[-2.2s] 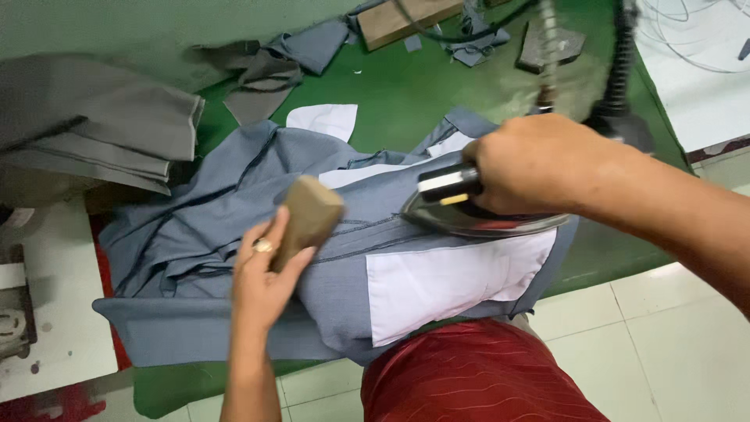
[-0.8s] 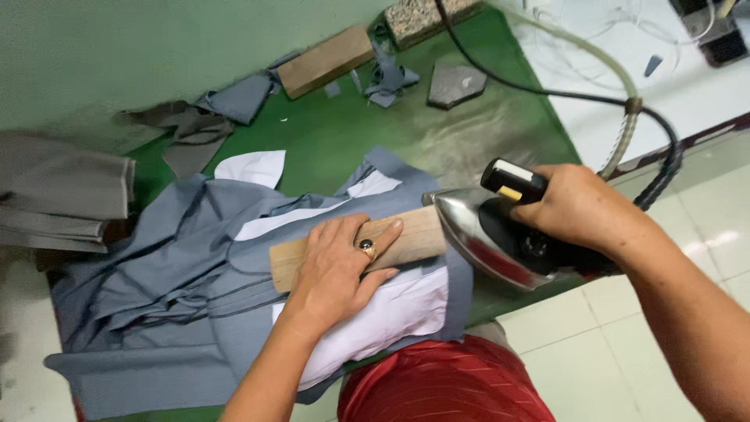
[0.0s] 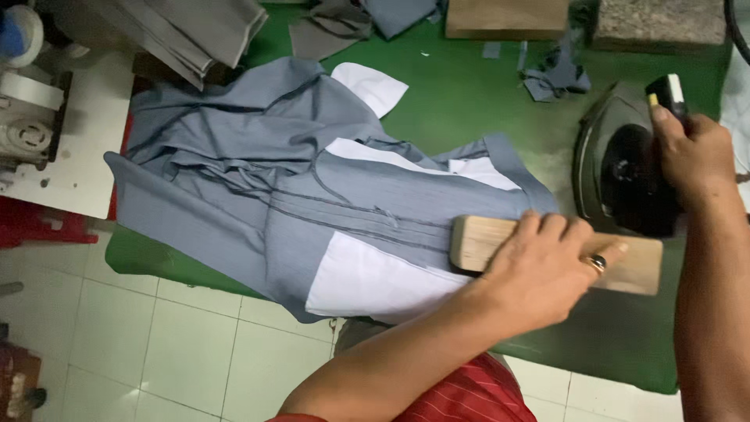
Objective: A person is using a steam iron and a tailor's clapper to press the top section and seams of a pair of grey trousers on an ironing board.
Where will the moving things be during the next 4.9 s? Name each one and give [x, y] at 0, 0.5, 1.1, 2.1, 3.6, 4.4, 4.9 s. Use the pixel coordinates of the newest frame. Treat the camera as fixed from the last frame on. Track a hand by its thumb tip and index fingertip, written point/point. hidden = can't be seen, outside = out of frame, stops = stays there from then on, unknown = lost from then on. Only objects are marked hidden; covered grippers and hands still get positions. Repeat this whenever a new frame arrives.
steam iron with black handle: [633, 164] [624, 162] [624, 162] [649, 168] [292, 211] [381, 238] [317, 221]
wooden tailor's clapper: [555, 254] [473, 150] [385, 105] stops
blue-grey trousers: [328, 205] [328, 205] [337, 205] [350, 207] [341, 229] [310, 216] [325, 216]
left hand: [570, 285]/[625, 249] [486, 190]/[508, 161] [330, 200]/[340, 145] [373, 287]/[345, 233] [155, 211]/[153, 204] [279, 238]/[287, 177] [232, 211]/[247, 197]
right hand: [655, 110]/[669, 145] [736, 239]/[710, 243] [574, 259]/[566, 275] [662, 120]/[671, 130] [255, 240]/[302, 212] [368, 261]/[406, 232] [273, 236]/[324, 207]

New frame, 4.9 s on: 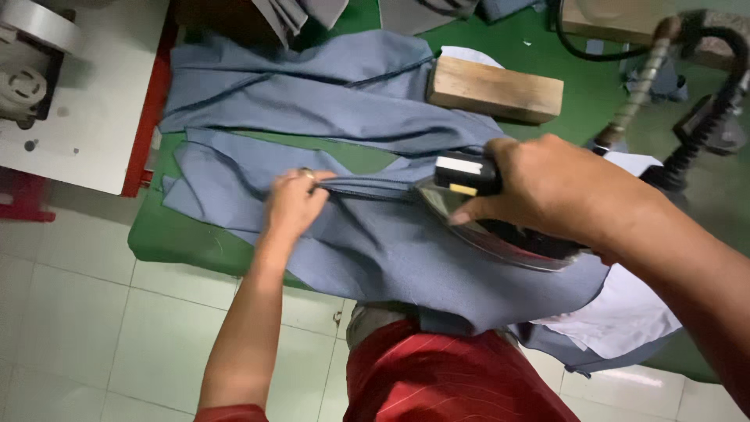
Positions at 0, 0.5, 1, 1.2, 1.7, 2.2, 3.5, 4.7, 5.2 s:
steam iron with black handle: [521, 211] [448, 202] [530, 256] [557, 271] [520, 229] [459, 182] [617, 234] [566, 204] [488, 194]
wooden tailor's clapper: [495, 90] [495, 90] [495, 90] [495, 90] [495, 90] [495, 90] [495, 90] [387, 71] [278, 269]
left hand: [319, 194]/[336, 180] [493, 352]/[483, 304] [398, 308]/[399, 287] [438, 223]/[445, 188] [393, 243]/[389, 184] [475, 337]/[471, 318] [468, 298]/[473, 288] [387, 97]/[390, 21] [245, 264]/[293, 258]
right hand: [453, 226]/[505, 195] [361, 234]/[424, 195] [483, 289]/[530, 261] [536, 290]/[582, 260] [470, 248]/[528, 222] [408, 185]/[441, 182] [578, 286]/[612, 235] [486, 213]/[515, 201] [426, 194]/[452, 190]

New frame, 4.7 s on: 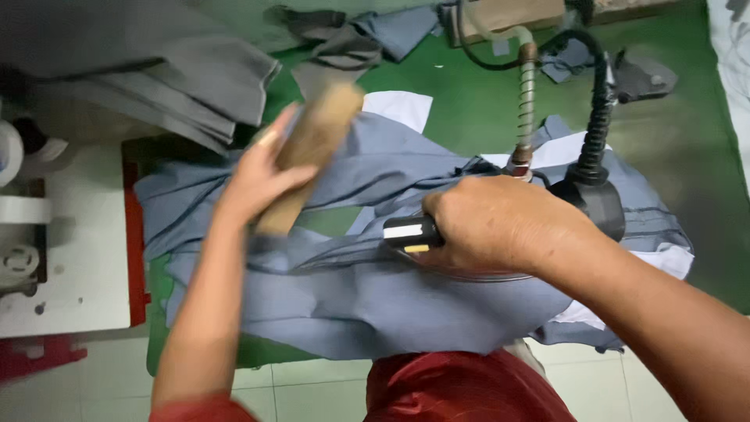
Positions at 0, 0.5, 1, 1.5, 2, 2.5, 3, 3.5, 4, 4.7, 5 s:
steam iron with black handle: [492, 234] [427, 243] [465, 245] [616, 221] [683, 214] [706, 115] [667, 111] stops
wooden tailor's clapper: [307, 158] [281, 360] [310, 295] [387, 258] [468, 239] [560, 216] [421, 259] [358, 152] [426, 124] [440, 124] [440, 124]
blue-grey trousers: [393, 240] [393, 240] [393, 240] [393, 240] [393, 240] [393, 240] [393, 240] [408, 236] [404, 237] [429, 233] [431, 225]
left hand: [316, 178]/[295, 115] [248, 367]/[292, 342] [300, 311]/[296, 283] [420, 293]/[433, 250] [516, 279]/[536, 231] [630, 239]/[641, 185] [463, 285]/[473, 241] [400, 169]/[399, 130] [412, 153]/[411, 111] [592, 346]/[563, 276] [505, 326]/[471, 275]
right hand: [422, 271]/[448, 246] [367, 267]/[393, 252] [419, 272]/[441, 259] [624, 249]/[621, 224] [702, 227]/[717, 210] [689, 85]/[715, 91] [657, 74]/[689, 79] [679, 231]/[667, 252] [628, 234]/[649, 271] [702, 198]/[691, 201] [730, 223]/[741, 195]

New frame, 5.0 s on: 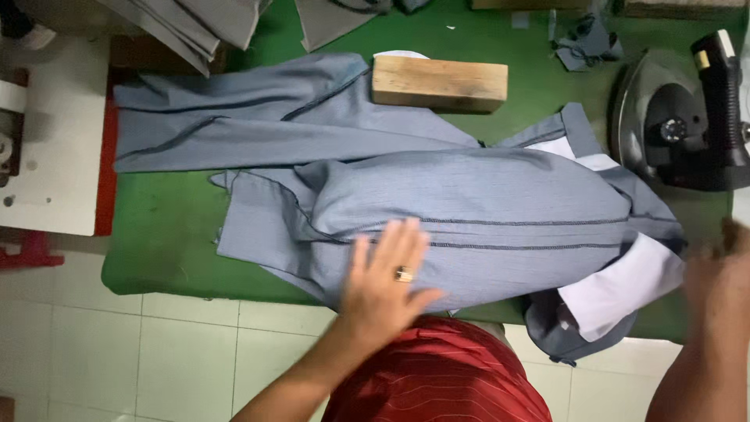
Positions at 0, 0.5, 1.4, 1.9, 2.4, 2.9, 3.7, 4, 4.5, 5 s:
steam iron with black handle: [682, 120] [682, 120] [682, 120] [682, 120] [682, 120] [682, 120] [682, 120] [679, 124] [642, 203] [454, 230]
blue-grey trousers: [410, 193] [411, 196] [424, 203] [420, 195] [418, 198] [418, 198] [407, 195] stops
left hand: [447, 297]/[427, 241] [343, 179]/[352, 196] [414, 271]/[371, 200] [302, 248]/[309, 208] [222, 227]/[223, 223] [354, 257]/[346, 232] [367, 275]/[328, 233] [410, 276]/[372, 234] [428, 275]/[387, 229] [333, 257]/[317, 229]
right hand: [707, 249]/[726, 223] [585, 299]/[600, 256] [602, 189]/[591, 203] [611, 179]/[611, 193] [562, 230]/[584, 175] [418, 285]/[409, 231] [512, 244]/[529, 190] [685, 86]/[719, 80] [659, 245]/[668, 193] [411, 277]/[463, 244]

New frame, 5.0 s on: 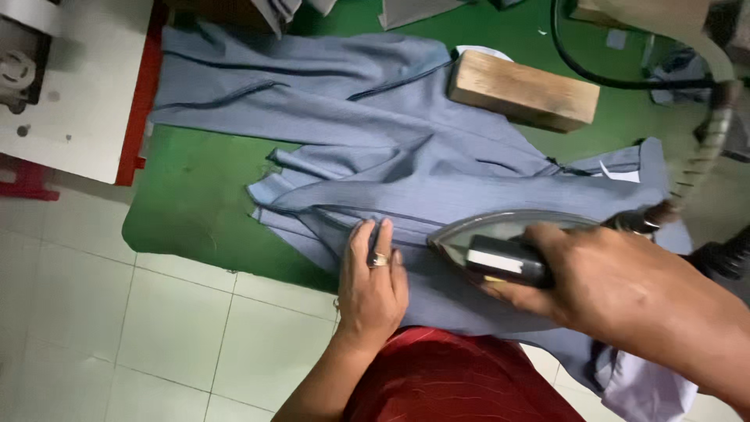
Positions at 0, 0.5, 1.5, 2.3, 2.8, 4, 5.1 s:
steam iron with black handle: [539, 258] [432, 229] [554, 266] [540, 266] [432, 270] [502, 250] [733, 292]
wooden tailor's clapper: [524, 90] [524, 90] [524, 90] [524, 90] [529, 102] [317, 224] [562, 261]
left hand: [398, 260]/[387, 228] [394, 321]/[363, 285] [326, 310]/[332, 313] [464, 139]/[421, 151] [490, 130]/[531, 87] [295, 225]/[297, 192] [545, 307]/[590, 264]
right hand: [496, 302]/[558, 278] [332, 261]/[393, 229] [502, 286]/[552, 272] [480, 297]/[509, 278] [366, 283]/[413, 277] [482, 280]/[491, 268] [743, 284]/[749, 282]

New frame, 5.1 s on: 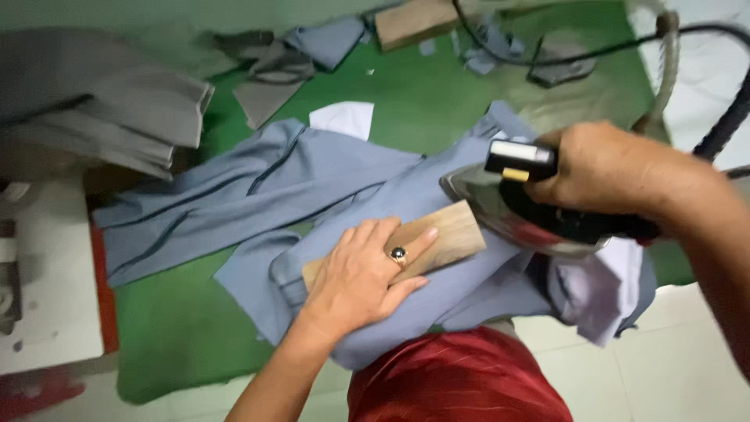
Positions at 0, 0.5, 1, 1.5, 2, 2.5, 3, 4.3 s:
steam iron with black handle: [545, 205] [647, 109] [559, 10] [537, 42] stops
wooden tailor's clapper: [395, 251] [474, 213] [469, 196] [260, 297] [168, 318] [175, 316] stops
blue-grey trousers: [381, 229] [381, 229] [381, 229] [381, 229] [385, 237] [394, 226] stops
left hand: [426, 289]/[436, 238] [513, 248]/[520, 192] [508, 222]/[509, 172] [270, 318]/[235, 289] [223, 302]/[191, 285] [464, 307]/[438, 249] [382, 340]/[339, 298] [352, 312]/[303, 268]
right hand: [532, 199]/[545, 192] [610, 79]/[627, 92] outside [567, 136]/[572, 142] [519, 203]/[522, 200] [597, 140]/[599, 140] [575, 126]/[593, 116] [495, 236]/[487, 178]

